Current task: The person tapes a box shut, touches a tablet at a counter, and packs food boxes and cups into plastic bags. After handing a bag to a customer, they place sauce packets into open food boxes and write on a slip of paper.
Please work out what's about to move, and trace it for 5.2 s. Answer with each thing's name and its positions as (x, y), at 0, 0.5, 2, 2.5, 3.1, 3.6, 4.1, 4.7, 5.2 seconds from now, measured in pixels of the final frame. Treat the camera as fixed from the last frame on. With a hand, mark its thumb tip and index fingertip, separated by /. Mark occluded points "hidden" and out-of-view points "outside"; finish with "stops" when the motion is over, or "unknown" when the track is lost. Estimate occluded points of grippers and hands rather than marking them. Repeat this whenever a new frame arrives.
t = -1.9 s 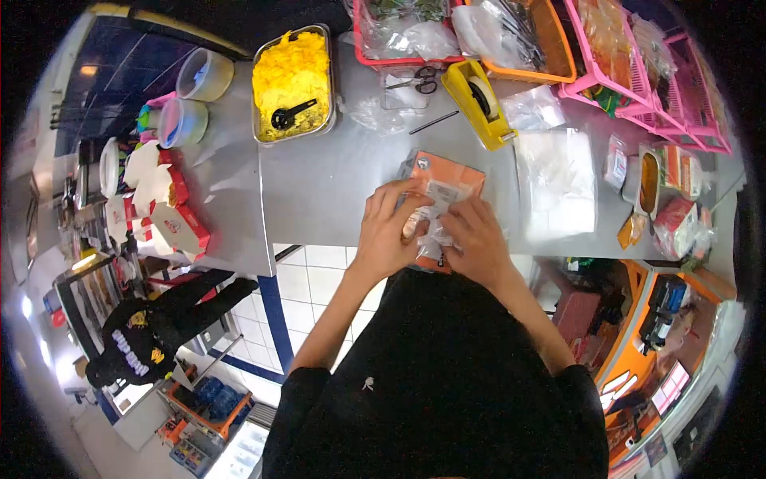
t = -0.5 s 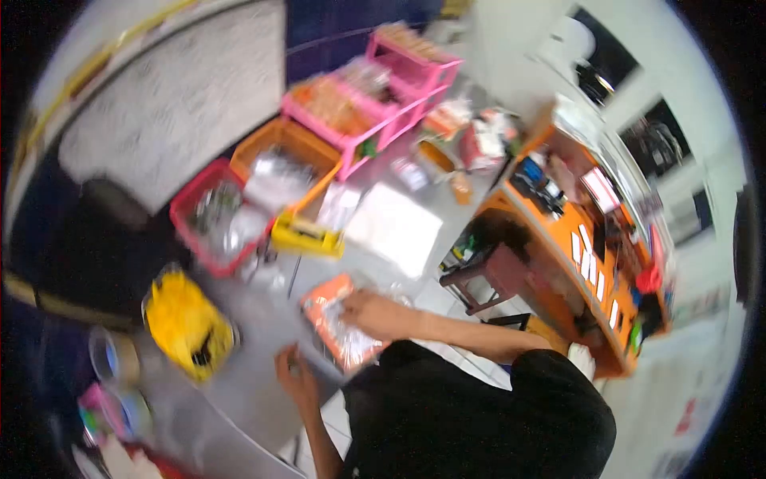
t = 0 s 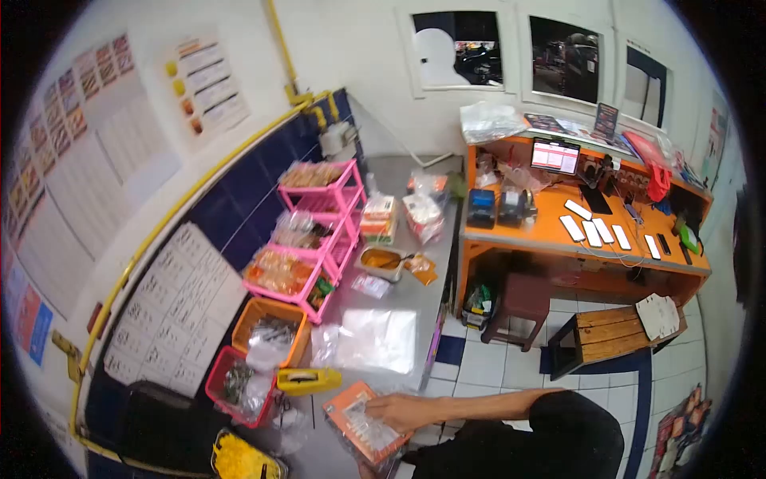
orange and navy food box bagged with a drink: (369, 423) (518, 316) (571, 97) (565, 111) (565, 111) (565, 111) hidden hidden hidden
left hand: (377, 443)/(380, 443) (481, 357)/(486, 364) (540, 302)/(540, 308) (543, 280)/(542, 286) (528, 301)/(526, 303) (432, 221)/(416, 227) (464, 267)/(460, 270) (441, 368)/(437, 371) (421, 406)/(418, 406)
right hand: (388, 419)/(366, 413) (554, 296)/(552, 291) (574, 73)/(574, 71) (564, 85)/(564, 86) (563, 92)/(559, 85) (505, 224)/(496, 223) (496, 260)/(492, 260) (423, 318)/(412, 319) (387, 348)/(374, 344)

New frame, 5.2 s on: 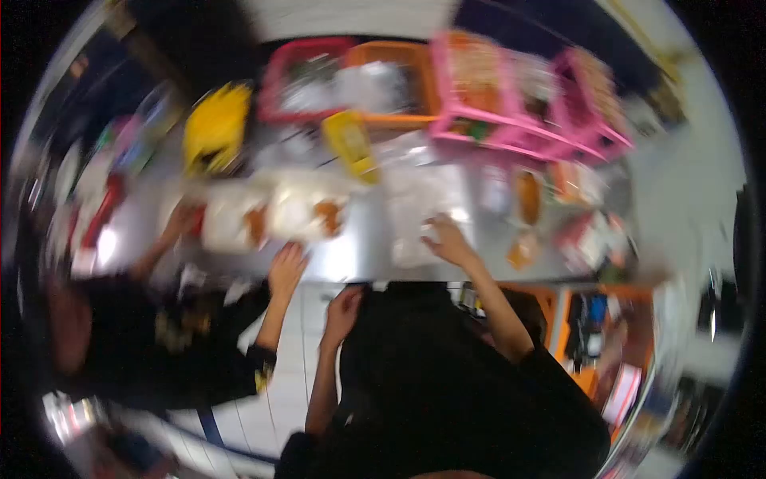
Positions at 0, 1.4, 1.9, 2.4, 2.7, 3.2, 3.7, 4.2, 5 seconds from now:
small orange sauce packet: hidden hidden hidden hidden hidden (519, 240) hidden hidden (298, 202)
small orange sauce packet: (522, 250) (522, 250) (522, 250) (527, 250) (528, 252) (553, 273) (559, 280) (545, 274) (483, 260)
left hand: (359, 296)/(360, 291) (459, 308)/(459, 311) (417, 294)/(415, 296) (515, 267)/(513, 263) (532, 249)/(529, 239) (546, 239)/(542, 239) (545, 252)/(537, 248) (444, 233)/(439, 235) (225, 198)/(222, 192)
right hand: (425, 236)/(427, 218) (611, 191)/(610, 185) (549, 253)/(551, 251) (545, 245)/(547, 240) (545, 252)/(546, 248) (570, 276)/(571, 274) (570, 279)/(573, 280) (562, 275)/(563, 274) (495, 260)/(496, 260)

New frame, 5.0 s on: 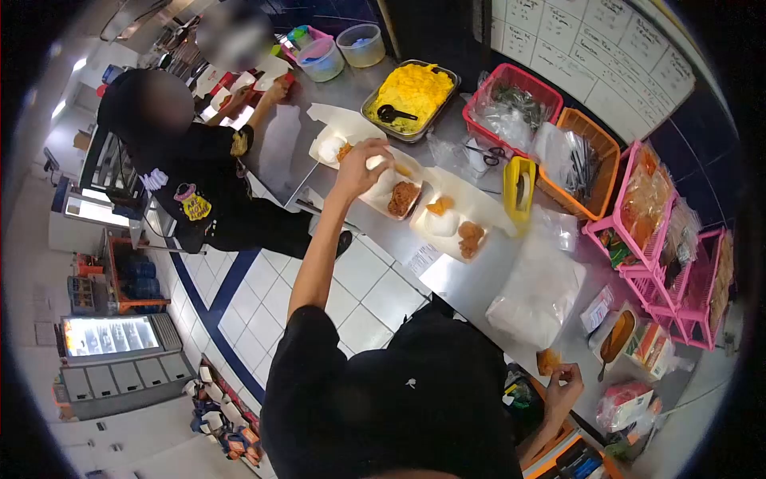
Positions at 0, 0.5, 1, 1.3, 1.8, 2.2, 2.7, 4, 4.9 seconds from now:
small orange sauce packet: (401, 169) (412, 182) stops
small orange sauce packet: (548, 362) (458, 228) (344, 122) (357, 143) stops
small orange sauce packet: hidden hidden hidden (344, 111) (320, 122) hidden hidden hidden hidden
left hand: (391, 165)/(391, 157) (381, 266)/(380, 260) (355, 332)/(353, 328) (360, 339)/(358, 336) (370, 348)/(368, 345) (386, 351)/(388, 356) (426, 319)/(426, 320) (493, 362)/(490, 359) (470, 359)/(475, 351)
right hand: (559, 370)/(560, 371) (448, 222)/(456, 221) (323, 109)/(327, 106) (310, 98)/(311, 97) (295, 125)/(293, 119) (463, 298)/(464, 291) (628, 400)/(624, 402) (678, 280)/(678, 274) (598, 387)/(599, 387)

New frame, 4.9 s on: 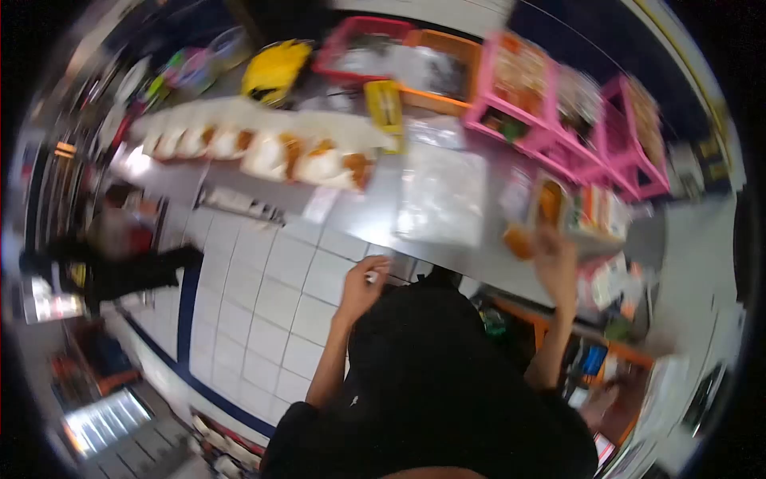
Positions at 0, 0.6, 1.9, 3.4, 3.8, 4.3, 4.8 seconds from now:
small orange sauce packet: (518, 241) (231, 228) (148, 135) (181, 134) stops
small orange sauce packet: hidden (231, 209) (166, 162) (155, 140) stops
thin black pen: hidden hidden hidden hidden hidden (308, 70) (296, 129)
left hand: (385, 270)/(387, 260) (170, 231)/(168, 234) (124, 136)/(124, 133) (241, 227)/(249, 221) (274, 228)/(284, 223) (275, 94)/(278, 90) (367, 128)/(369, 129)
right hand: (536, 240)/(538, 240) (173, 205)/(178, 207) (138, 148)/(139, 147) (306, 242)/(309, 242) (357, 222)/(364, 217) (425, 204)/(425, 208) (362, 212)/(365, 213)

